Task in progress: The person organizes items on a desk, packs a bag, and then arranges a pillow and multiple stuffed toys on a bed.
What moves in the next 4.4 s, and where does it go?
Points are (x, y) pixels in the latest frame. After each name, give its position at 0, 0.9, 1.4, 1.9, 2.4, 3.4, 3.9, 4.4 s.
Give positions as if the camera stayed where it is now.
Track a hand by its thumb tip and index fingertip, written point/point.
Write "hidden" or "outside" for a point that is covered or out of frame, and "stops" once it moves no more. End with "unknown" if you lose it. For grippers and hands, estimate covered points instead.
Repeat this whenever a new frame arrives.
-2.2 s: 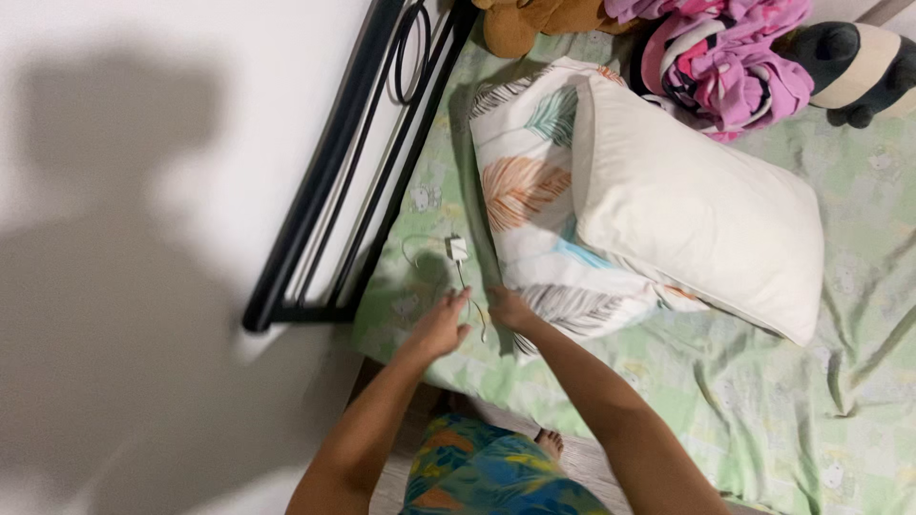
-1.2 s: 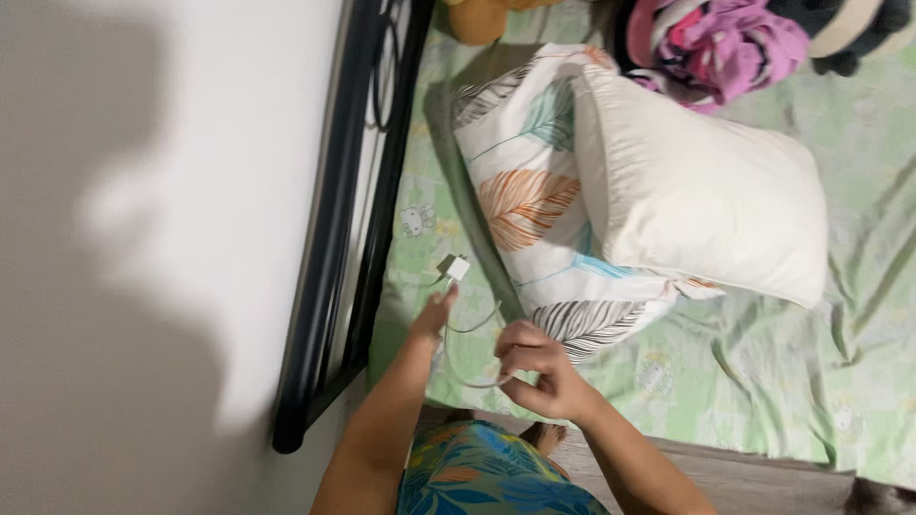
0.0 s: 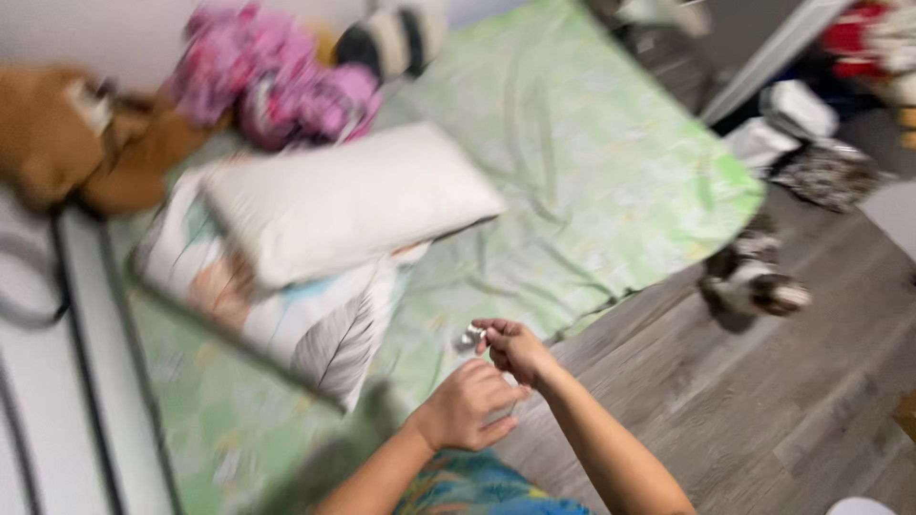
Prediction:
white charger with cable: (477, 340) (709, 230) (775, 249) (915, 198) outside outside outside outside
left hand: (508, 425)/(520, 399) (718, 231)/(720, 221) (765, 250)/(774, 240) (888, 211)/(901, 190) outside outside outside outside
right hand: (489, 330)/(475, 321) (678, 253)/(676, 241) (775, 245)/(768, 248) (910, 224)/(905, 224) outside outside outside outside

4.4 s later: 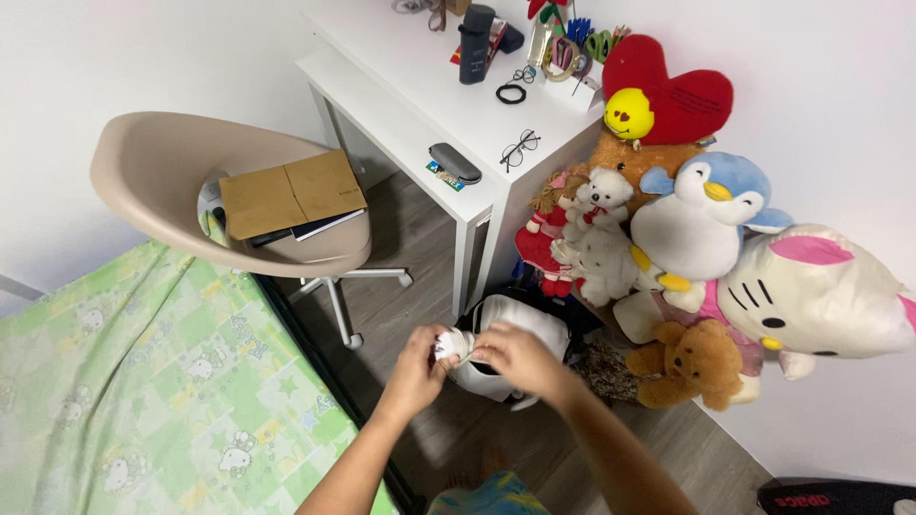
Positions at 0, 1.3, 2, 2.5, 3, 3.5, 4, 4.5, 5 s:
white charger with cable: (454, 345) (428, 137) (536, 98) (535, 81) stops
red and white retail pack: (490, 39) (490, 39) (490, 39) (490, 39) (484, 48) (480, 11) outside outside outside
flat navy case: (511, 37) (511, 37) (511, 37) (511, 37) (511, 37) (511, 37) (502, 32) (492, 22) (482, 1)
left hand: (453, 357)/(444, 334) (416, 136)/(423, 138) (471, 94)/(473, 96) (447, 56)/(446, 52) (472, 60)/(461, 51) outside outside outside outside
right hand: (474, 354)/(476, 353) (462, 119)/(436, 126) (546, 94)/(558, 108) (543, 84)/(575, 81) (471, 54)/(508, 29) (486, 64)/(512, 42) (501, 42)/(527, 20) (489, 41)/(513, 21) (482, 22)/(502, 5)

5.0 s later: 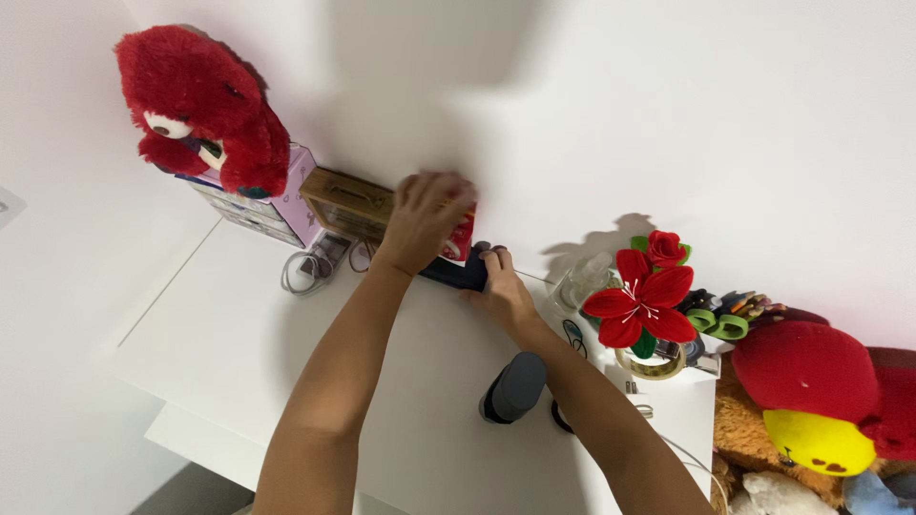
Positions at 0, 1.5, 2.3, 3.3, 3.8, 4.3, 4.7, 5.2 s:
red and white retail pack: (459, 233) (439, 223) stops
dark gray bottle: (514, 388) (523, 268) stops
thin black-framed eyeglasses: outside outside outside outside outside outside outside (626, 493)
left hand: (449, 219)/(473, 194) (528, 281)/(543, 244) (470, 288)/(465, 275) (392, 438)/(398, 428) (398, 407)/(402, 397) (541, 469)/(543, 458) outside/(608, 514) outside/(624, 505)
right hand: (466, 294)/(483, 250) (486, 280)/(542, 267) (492, 335)/(553, 303) (379, 292)/(368, 265) (385, 328)/(383, 296) (671, 501)/(670, 463) outside outside/(650, 504)

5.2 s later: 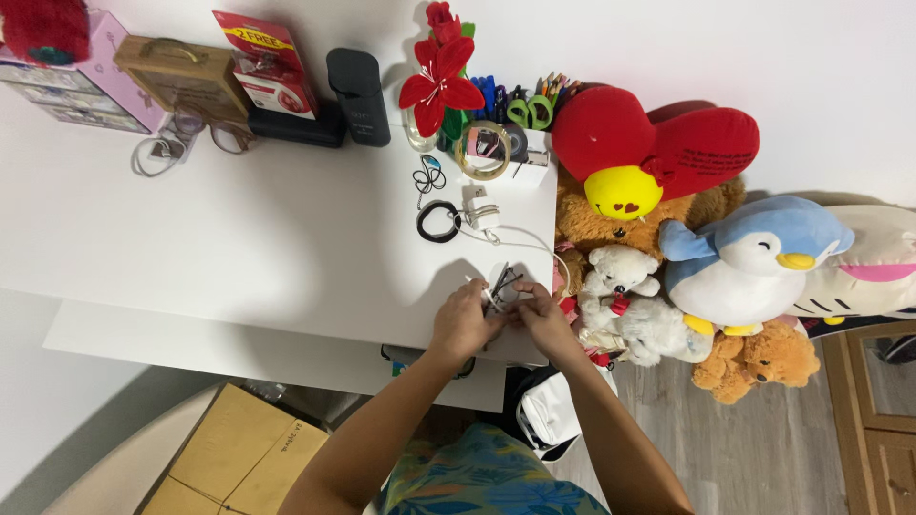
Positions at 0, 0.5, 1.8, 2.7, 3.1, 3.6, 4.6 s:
white charger with cable: (484, 213) (484, 213) (475, 211) (466, 217) (449, 235) (450, 234) (466, 297)
thin black-framed eyeglasses: (501, 290) (467, 284) (353, 153) (371, 166) stops
left hand: (508, 314)/(484, 284) (446, 297)/(441, 282) (337, 156)/(334, 151) (448, 212)/(441, 181) (460, 236)/(444, 220) (425, 215)/(427, 212) (473, 260)/(465, 254)
right hand: (520, 307)/(514, 287) (500, 287)/(499, 274) (475, 229)/(493, 195) (483, 245)/(493, 221) (489, 279)/(491, 236) (463, 259)/(457, 263) (473, 277)/(473, 271)

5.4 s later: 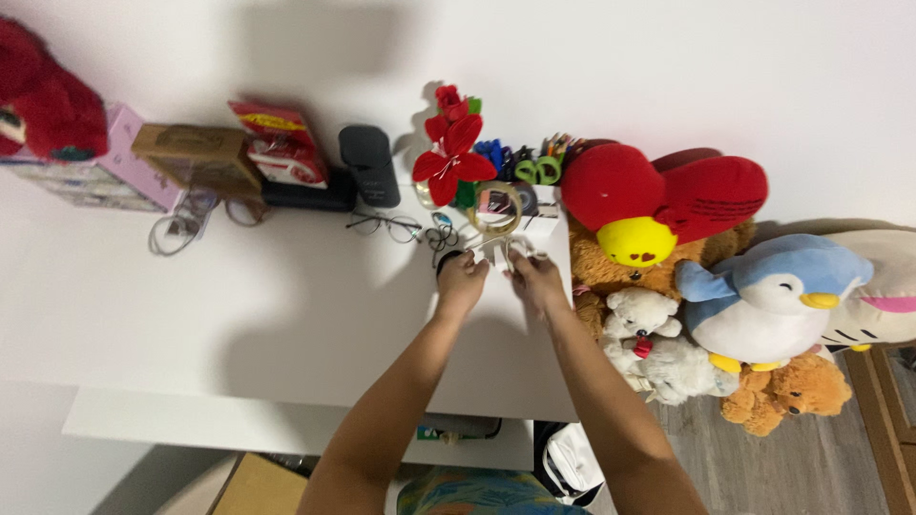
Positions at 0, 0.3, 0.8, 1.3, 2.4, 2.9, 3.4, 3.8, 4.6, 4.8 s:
large brown envelope: (262, 488) (262, 488) (262, 488) (262, 488) outside outside outside outside outside outside
left hand: (486, 259)/(473, 250) (435, 309)/(433, 300) (355, 454)/(354, 447) outside outside outside outside outside outside outside
right hand: (514, 254)/(516, 257) (507, 249)/(524, 247) (513, 326)/(532, 297) (440, 463)/(428, 453) (319, 503)/(327, 488) (242, 495)/(245, 498) (257, 511)/outside (325, 497)/(343, 457) (306, 484)/(328, 463) (293, 488)/(306, 469)

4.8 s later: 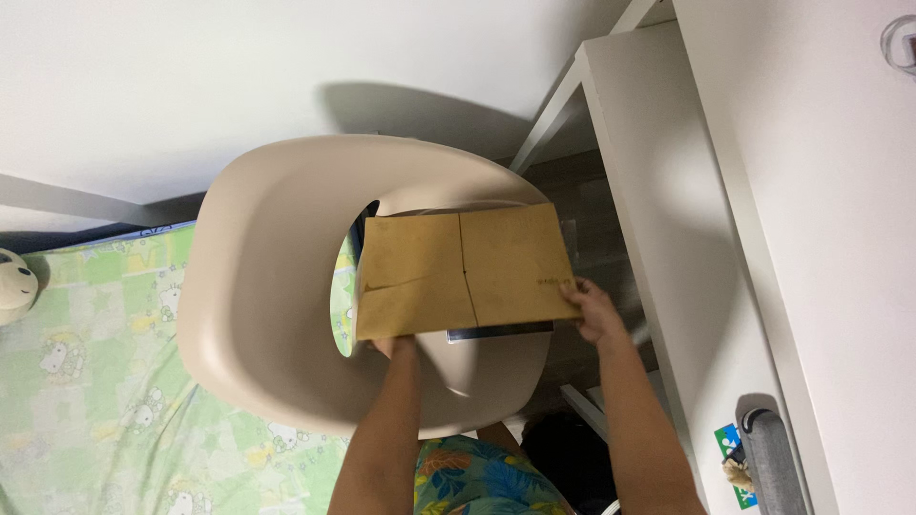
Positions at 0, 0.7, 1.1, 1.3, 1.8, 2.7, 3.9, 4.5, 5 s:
large brown envelope: (464, 270) (469, 276) (476, 252) (474, 251) (481, 260) (594, 303) (831, 178) (858, 128) (892, 129)
black notebook: (498, 332) hidden hidden hidden hidden hidden hidden (813, 271) (742, 210)
round tub with red label: hidden (457, 397) (463, 292) (468, 292) (470, 296) (516, 300) (776, 103) (853, 59) (861, 58)
left hand: (419, 304)/(399, 301) (441, 390)/(430, 375) (452, 295)/(440, 302) (428, 310)/(409, 318) (432, 307)/(437, 306) (453, 278)/(453, 266) (698, 70)/(690, 54) (720, 56)/(682, 34) (720, 76)/(678, 43)
right hand: (564, 287)/(568, 283) (565, 296)/(565, 288) (542, 287)/(582, 275) (530, 281)/(562, 274) (541, 300)/(561, 292) (619, 395)/(628, 381) (836, 266)/(809, 281) (881, 229)/(854, 256) (865, 242)/(850, 250)

